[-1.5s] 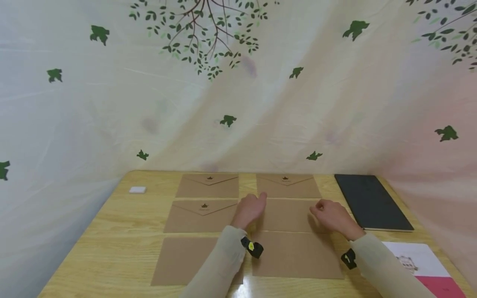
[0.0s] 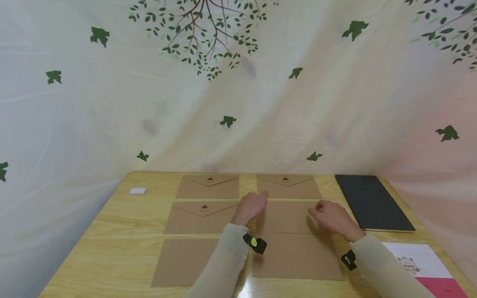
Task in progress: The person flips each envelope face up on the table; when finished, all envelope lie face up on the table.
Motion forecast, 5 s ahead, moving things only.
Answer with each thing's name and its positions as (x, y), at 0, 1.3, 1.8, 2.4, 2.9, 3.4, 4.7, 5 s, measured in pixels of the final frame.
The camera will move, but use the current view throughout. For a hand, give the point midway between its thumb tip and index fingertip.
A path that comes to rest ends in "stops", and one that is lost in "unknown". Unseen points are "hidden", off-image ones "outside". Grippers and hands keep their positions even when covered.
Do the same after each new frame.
brown paper envelope: (289, 217) (289, 217) (288, 213) (286, 206) (280, 197) (277, 194) (295, 193) (302, 193)
left hand: (264, 199) (262, 201) (259, 194) (260, 183) (259, 170) (263, 169) (282, 182) (286, 188)
right hand: (313, 210) (312, 210) (314, 207) (304, 202) (291, 198) (283, 197) (312, 166) (325, 165)

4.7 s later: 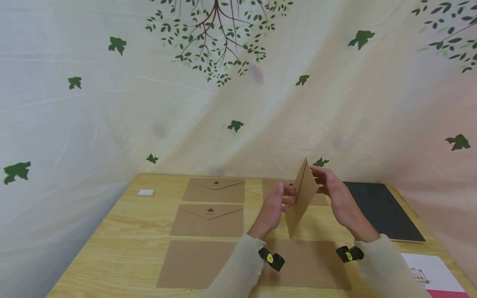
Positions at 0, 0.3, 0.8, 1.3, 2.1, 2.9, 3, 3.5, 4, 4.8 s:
brown paper envelope: (301, 197) (308, 198) (318, 202) (316, 211) (303, 221) (298, 223) stops
left hand: (288, 187) (292, 193) (298, 200) (293, 202) (282, 202) (276, 206) (267, 208) (202, 227) (171, 243) (172, 243)
right hand: (318, 171) (332, 170) (349, 177) (350, 192) (334, 213) (324, 216) (320, 215) (271, 234) (244, 274) (238, 276)

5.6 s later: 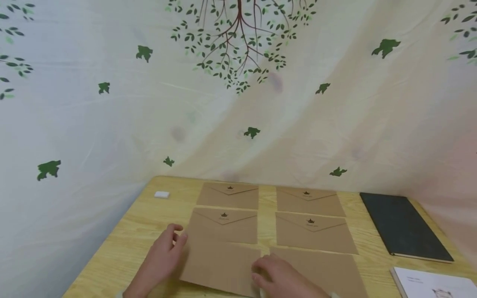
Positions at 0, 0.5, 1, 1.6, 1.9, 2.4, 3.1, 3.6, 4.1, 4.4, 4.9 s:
brown paper envelope: (221, 262) (209, 253) (208, 250) (228, 250) (240, 254) (265, 255) (257, 262) (223, 270) (213, 268) (214, 267) (207, 266)
left hand: (187, 230) (181, 214) (191, 214) (215, 225) (228, 233) (244, 251) (237, 259) (211, 258) (204, 255) (206, 251) (252, 253)
right hand: (252, 277) (237, 267) (235, 253) (244, 236) (251, 235) (288, 224) (286, 238) (253, 265) (246, 271) (248, 268) (300, 250)

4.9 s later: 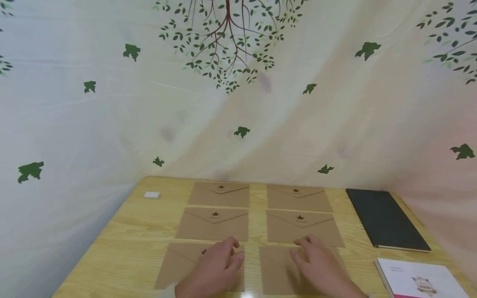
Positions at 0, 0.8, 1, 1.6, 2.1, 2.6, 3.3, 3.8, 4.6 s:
brown paper envelope: (303, 271) (303, 271) (303, 271) (303, 271) (298, 267) (295, 258) (285, 248) (284, 247) (299, 248)
left hand: (243, 250) (269, 257) (270, 258) (270, 256) (268, 246) (268, 233) (264, 217) (271, 222) (291, 239)
right hand: (290, 246) (321, 262) (321, 262) (320, 262) (320, 262) (314, 260) (297, 256) (292, 256) (326, 226)

